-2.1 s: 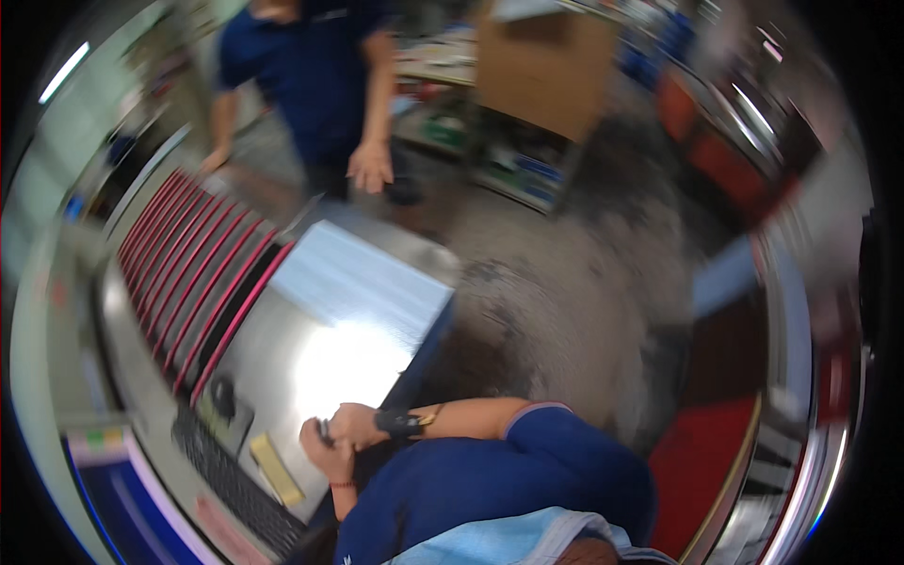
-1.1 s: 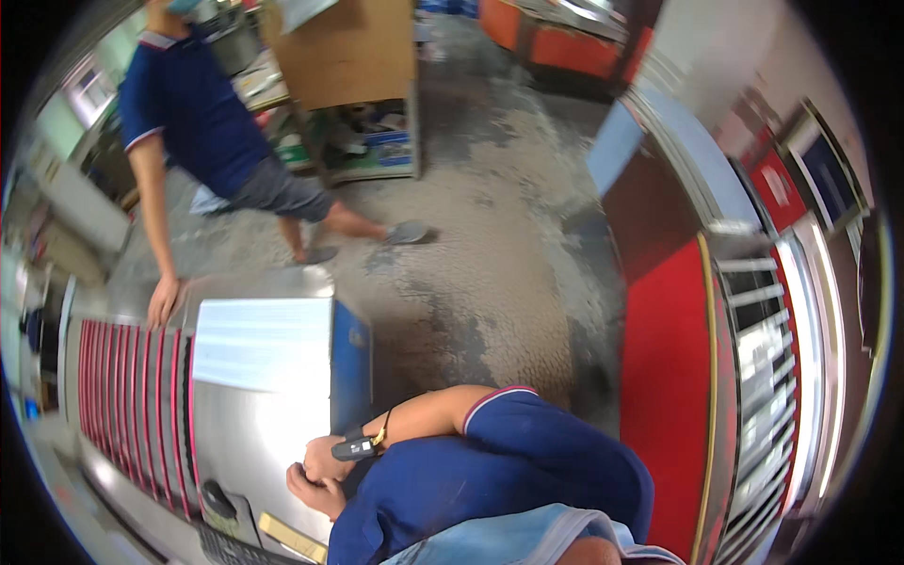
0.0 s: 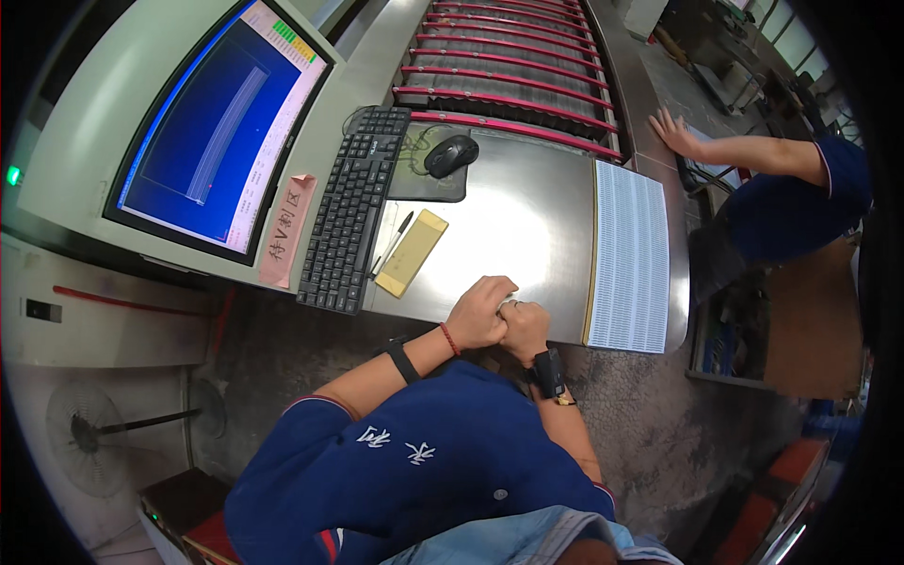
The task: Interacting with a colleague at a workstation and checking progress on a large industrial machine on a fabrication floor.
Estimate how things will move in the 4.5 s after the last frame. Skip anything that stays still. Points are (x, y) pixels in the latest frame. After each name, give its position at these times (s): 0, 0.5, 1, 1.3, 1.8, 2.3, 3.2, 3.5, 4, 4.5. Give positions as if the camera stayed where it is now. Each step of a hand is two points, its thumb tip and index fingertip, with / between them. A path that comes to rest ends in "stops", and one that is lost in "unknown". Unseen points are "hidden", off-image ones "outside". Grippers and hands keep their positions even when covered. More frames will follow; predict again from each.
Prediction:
small dark metallic hand tool: (504, 304) (501, 307) (499, 305) (498, 304) (497, 303) (497, 301) (494, 300) (492, 297) stops
right hand: (492, 317)/(503, 320) (492, 311)/(501, 305) (492, 310)/(497, 302) stops

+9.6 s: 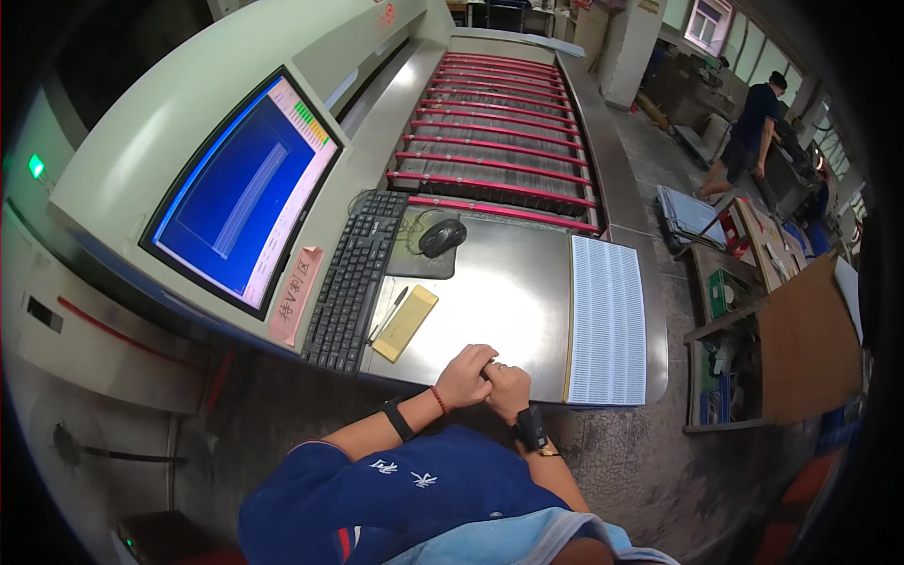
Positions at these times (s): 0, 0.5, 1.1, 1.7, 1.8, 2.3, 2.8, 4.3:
left hand: (487, 376)/(494, 355) (485, 378)/(493, 357) (480, 377)/(488, 357) (476, 373)/(483, 357) (475, 372)/(482, 356) (493, 406)/(498, 381) (493, 387)/(502, 372) (484, 470)/(484, 468)
right hand: (479, 377)/(487, 376) (478, 379)/(484, 378) (473, 379)/(477, 374) (471, 373)/(477, 372) (470, 372)/(476, 372) (484, 409)/(492, 403) (534, 490)/(536, 490) outside

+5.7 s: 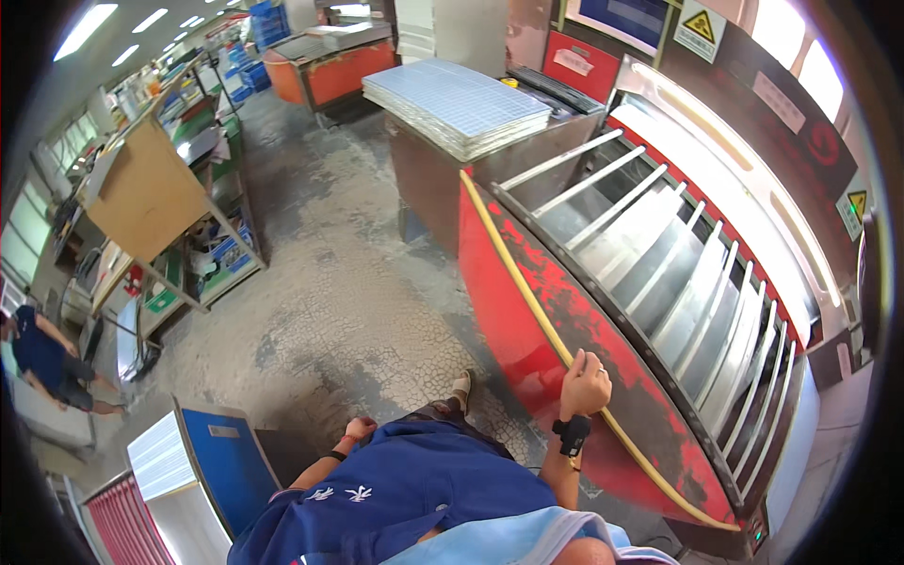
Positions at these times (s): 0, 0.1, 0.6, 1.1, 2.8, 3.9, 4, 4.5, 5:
left hand: (375, 427)/(373, 427) (372, 432)/(368, 431) (370, 441)/(366, 440) (367, 449)/(363, 449) (371, 440)/(366, 440) (374, 458)/(368, 458) stops

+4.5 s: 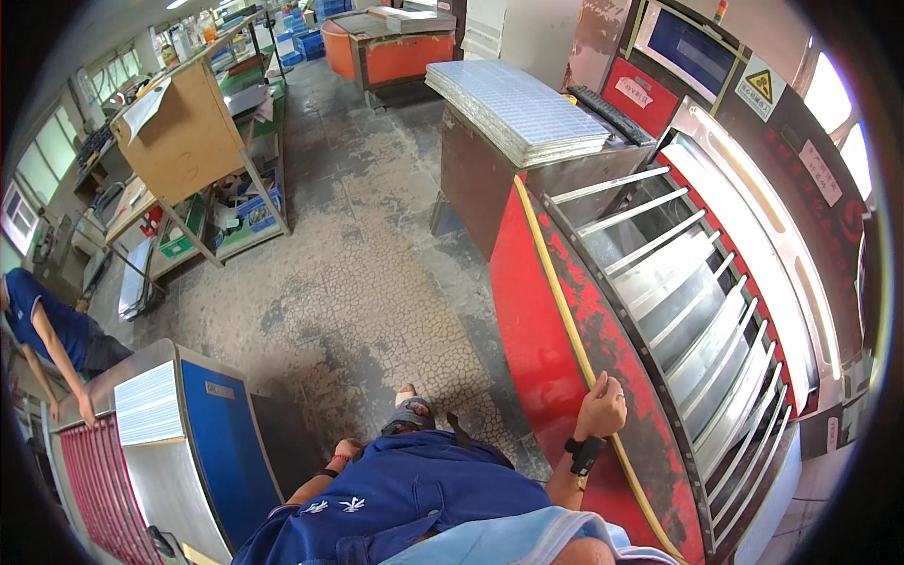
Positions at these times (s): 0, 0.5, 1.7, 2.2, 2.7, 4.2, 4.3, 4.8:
left hand: (366, 447)/(362, 445) (368, 448)/(364, 446) (368, 446)/(364, 445) (369, 445)/(363, 444) (368, 446)/(361, 445) (362, 394)/(357, 392) (363, 381)/(360, 380) (419, 301)/(420, 299)

